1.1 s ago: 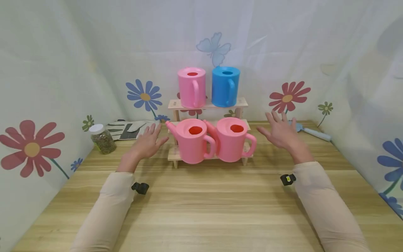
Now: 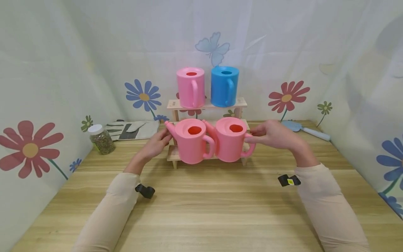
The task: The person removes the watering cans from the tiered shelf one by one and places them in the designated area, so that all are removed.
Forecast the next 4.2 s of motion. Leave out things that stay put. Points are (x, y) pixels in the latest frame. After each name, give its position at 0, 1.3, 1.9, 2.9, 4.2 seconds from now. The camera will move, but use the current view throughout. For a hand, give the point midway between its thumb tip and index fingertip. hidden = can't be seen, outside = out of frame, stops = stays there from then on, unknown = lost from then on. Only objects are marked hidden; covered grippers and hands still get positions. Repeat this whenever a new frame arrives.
coral pink watering can: (230, 139) (245, 137) (280, 132) (256, 128) (252, 124)
right hand: (240, 140) (253, 132) (289, 125) (259, 126) (253, 125)

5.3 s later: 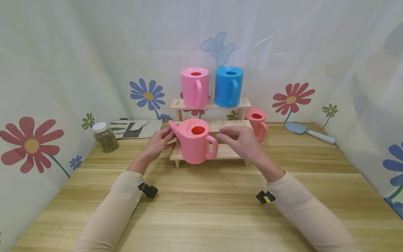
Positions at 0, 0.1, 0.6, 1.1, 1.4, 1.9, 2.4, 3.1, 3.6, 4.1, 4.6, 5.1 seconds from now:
coral pink watering can: (194, 141) (194, 141) (194, 141) (196, 143) (203, 134) (257, 120) (299, 111) (279, 127) (278, 127) (282, 125) stops
right hand: (214, 134) (209, 136) (202, 138) (205, 137) (215, 130) (274, 113) (307, 110) (281, 124) (279, 125) (280, 111) (253, 98) (229, 86)

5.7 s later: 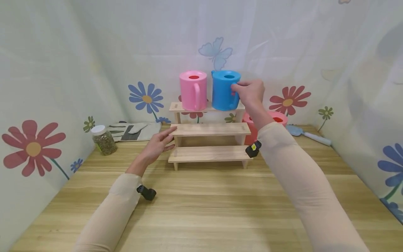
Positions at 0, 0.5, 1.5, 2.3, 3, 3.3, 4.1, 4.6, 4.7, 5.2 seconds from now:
blue watering can: (225, 90) (234, 92) (267, 124) (271, 145) (264, 149) (263, 149) (264, 143) stops
right hand: (231, 84) (239, 88) (279, 122) (280, 136) (271, 144) (271, 146) (275, 138) (260, 118) (250, 114) (204, 99)

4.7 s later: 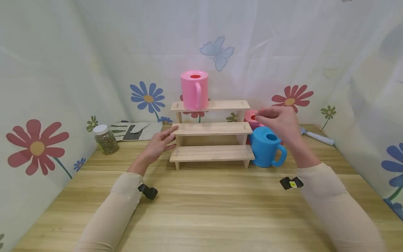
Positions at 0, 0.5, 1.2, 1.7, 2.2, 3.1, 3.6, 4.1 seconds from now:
light pink watering can: (195, 90) (195, 90) (194, 90) (198, 92) (217, 94) (295, 112) (310, 137) hidden
right hand: (251, 114) (206, 98) (197, 87) (203, 86) (225, 93) (307, 113) (320, 141) unknown

